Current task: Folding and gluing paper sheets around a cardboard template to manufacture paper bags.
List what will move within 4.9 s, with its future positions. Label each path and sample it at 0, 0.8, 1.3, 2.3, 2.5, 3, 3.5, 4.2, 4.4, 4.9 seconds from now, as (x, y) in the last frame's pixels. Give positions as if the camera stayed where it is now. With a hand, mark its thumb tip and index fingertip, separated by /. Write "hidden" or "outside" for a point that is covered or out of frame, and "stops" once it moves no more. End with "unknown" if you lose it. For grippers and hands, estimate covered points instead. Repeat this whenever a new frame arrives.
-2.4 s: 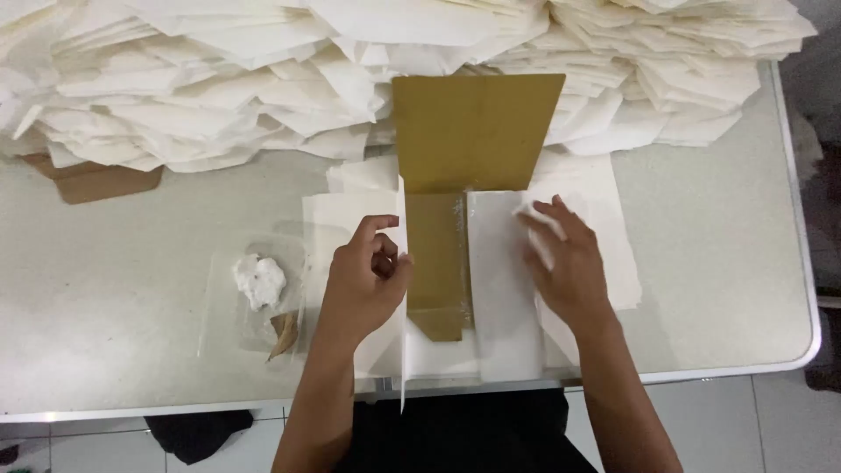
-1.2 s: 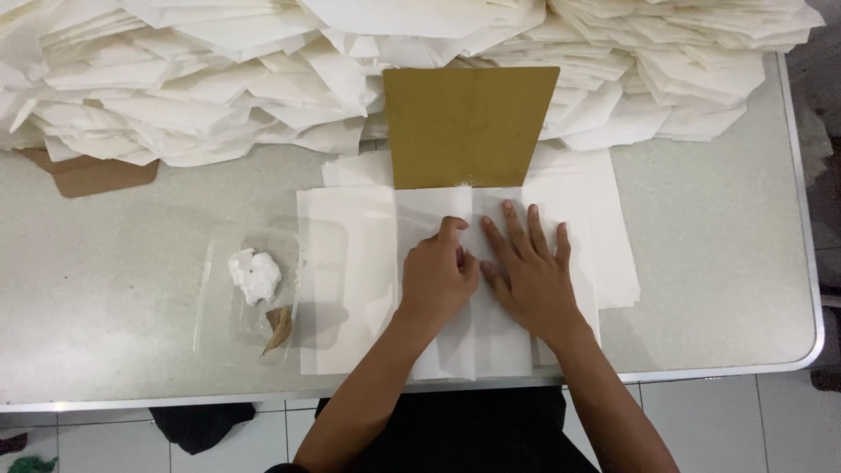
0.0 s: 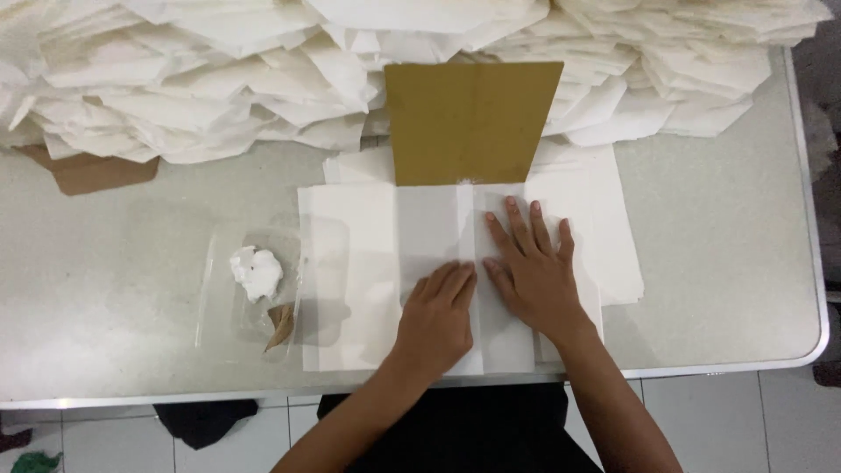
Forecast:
mustard-yellow cardboard template: (469, 135) (469, 135) (469, 135) (434, 140) (406, 141) (427, 337) (453, 358) (457, 345) stops
white paper sheet (bag): (473, 276) (466, 279) (463, 279) (448, 299) (470, 293) (671, 150) (447, 191) (454, 198) stops
left hand: (460, 300)/(476, 275) (454, 347)/(478, 323) (457, 390)/(471, 393) (367, 176)/(336, 177) (361, 211)/(299, 189) (309, 243)/(356, 233) (391, 212)/(389, 202) (406, 212)/(374, 158) (401, 199)/(374, 162) (412, 185)/(376, 142)
right hand: (488, 260)/(488, 218) (489, 261)/(492, 216) (489, 261)/(491, 216) (509, 197)/(525, 168) (523, 171)/(521, 159) (397, 245)/(402, 225) (366, 311)/(362, 295) (503, 184)/(535, 143) (506, 185)/(527, 149) (505, 175)/(529, 137)

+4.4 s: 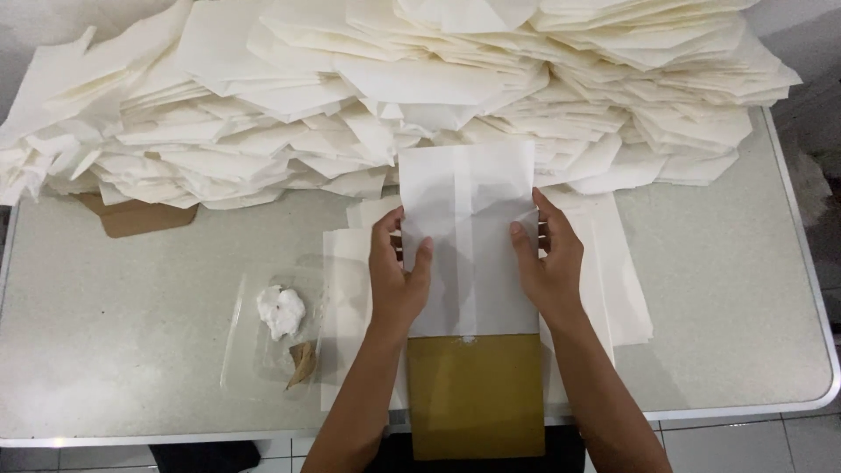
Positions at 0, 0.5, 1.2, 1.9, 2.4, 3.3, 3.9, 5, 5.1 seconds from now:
white paper sheet (bag): (470, 242) (474, 239) (476, 247) (470, 260) stops
left hand: (423, 241)/(398, 209) (433, 228)/(401, 191) (416, 205)/(406, 195) (434, 217)/(428, 213) (436, 238)/(440, 223) (453, 254)/(455, 257) (463, 266)/(464, 269) (473, 271)/(464, 276) (471, 270)/(464, 276)
right hand: (519, 229)/(537, 197) (518, 220)/(538, 186) (534, 199)/(535, 182) (505, 217)/(511, 206) (498, 240)/(500, 224) (483, 258)/(475, 246) (481, 258)/(480, 246) (487, 252)/(485, 241) (487, 252)/(484, 246)

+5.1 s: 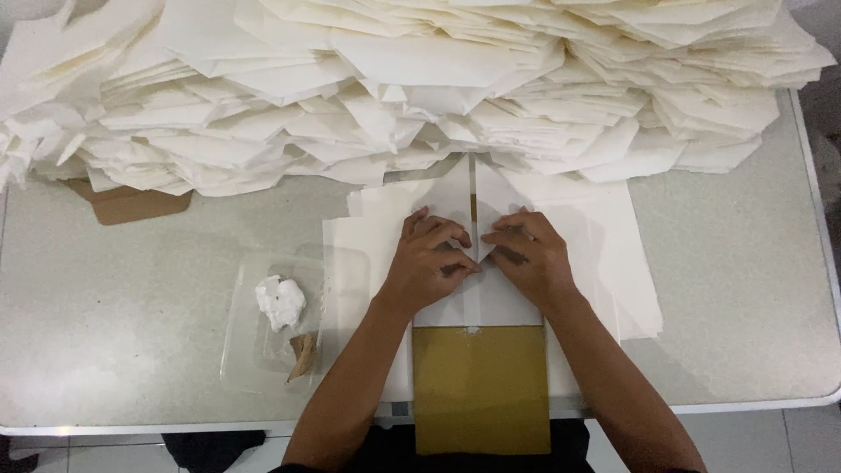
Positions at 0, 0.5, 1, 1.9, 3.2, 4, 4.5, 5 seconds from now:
left hand: (475, 262)/(469, 269) (483, 275)/(467, 273) (479, 283)/(459, 279) (475, 194)/(475, 162) (482, 225)/(501, 209) (447, 249)/(444, 209) (462, 237)/(472, 206) (466, 237)/(482, 209)
right hand: (492, 243)/(490, 237) (483, 261)/(482, 264) (482, 279)/(473, 276) (482, 291)/(472, 275) (494, 262)/(513, 245) (484, 226)/(501, 209) (493, 219)/(500, 202) (315, 358)/(306, 334)

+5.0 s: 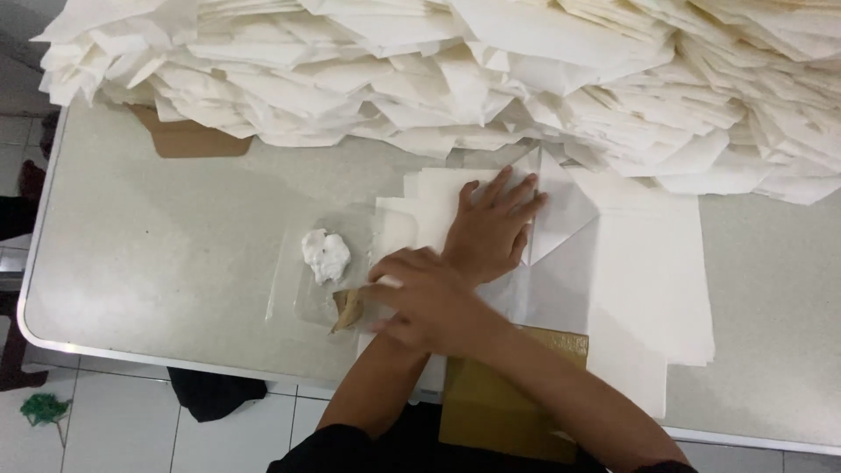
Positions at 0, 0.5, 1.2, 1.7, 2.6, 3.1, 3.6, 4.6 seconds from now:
white paper sheet (bag): (536, 252) (529, 251) (507, 269) (527, 254) (524, 258) (528, 256) (530, 247) (537, 251)
small brown glue spreader: (347, 307) (321, 259) (487, 220) (549, 236) (533, 247) (530, 248) (510, 270) (335, 305)
left hand: (524, 226)/(544, 200) (523, 224)/(543, 201) (520, 237)/(539, 196) (509, 219)/(540, 211) (504, 223)/(538, 210) (505, 221)/(536, 210) (505, 223)/(539, 210) (512, 195)/(515, 162)
right hand: (366, 320)/(359, 295) (332, 269)/(314, 260) (505, 225)/(520, 212) (570, 252)/(548, 238) (543, 258)/(524, 245) (542, 261)/(524, 255) (531, 282)/(506, 258) (575, 190)/(587, 197)

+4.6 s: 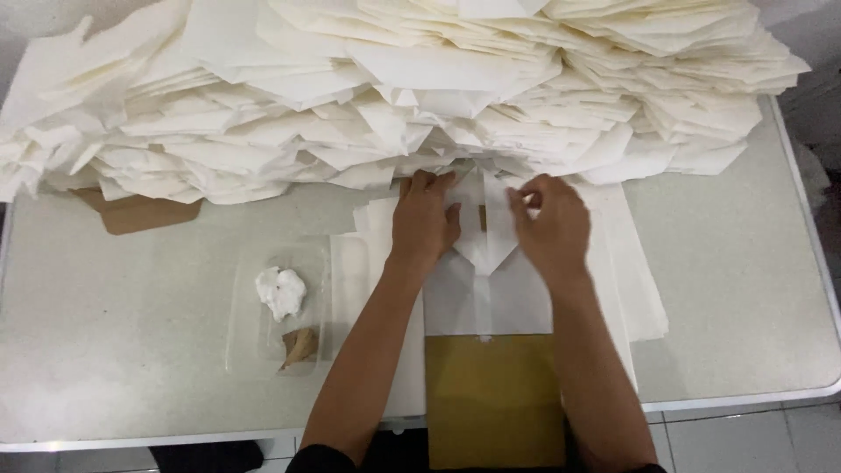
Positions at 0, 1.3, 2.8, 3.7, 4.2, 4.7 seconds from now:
white paper sheet (bag): (486, 258) (483, 270) (484, 276) (483, 274) (483, 268) (484, 267)
left hand: (454, 210)/(450, 179) (454, 204)/(460, 189) (461, 214)/(458, 207) (463, 229)/(475, 227) (452, 238)/(471, 225) (457, 263)/(463, 250)
right hand: (508, 195)/(520, 200) (486, 198)/(484, 180) (489, 221)/(481, 222) (501, 238)/(489, 235) (519, 232)/(514, 207) (511, 260)/(496, 247)

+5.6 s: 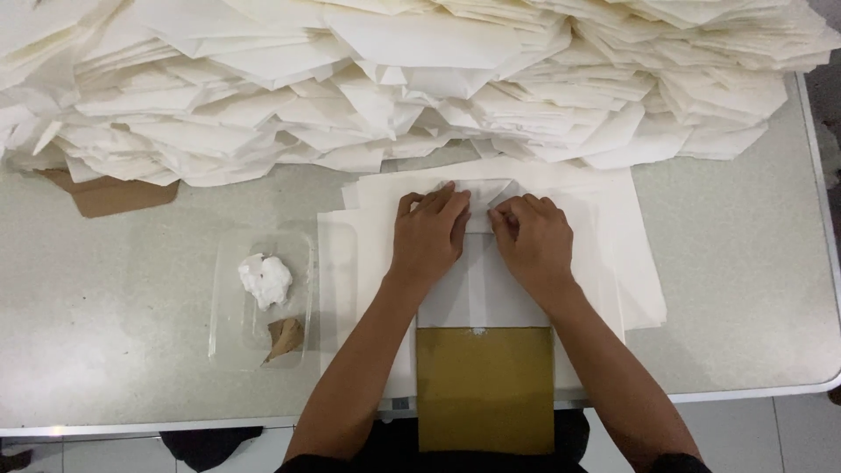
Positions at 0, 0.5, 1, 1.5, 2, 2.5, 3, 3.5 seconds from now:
white paper sheet (bag): (480, 256) (480, 255) (481, 256) (481, 256) (481, 250) (489, 252) (499, 263) (495, 266)
left hand: (466, 211)/(467, 207) (458, 223)/(477, 212) (463, 230)/(476, 204) (471, 221)/(470, 211) (470, 178)/(461, 172) (478, 171)/(480, 180) (466, 174)/(481, 178) (474, 190)/(491, 184)
right hand: (497, 214)/(502, 220) (494, 209)/(497, 205) (496, 227)/(483, 206) (491, 226)/(486, 209) (496, 186)/(507, 175) (537, 156)/(535, 196) (551, 164)/(529, 184) (521, 175)/(518, 200)

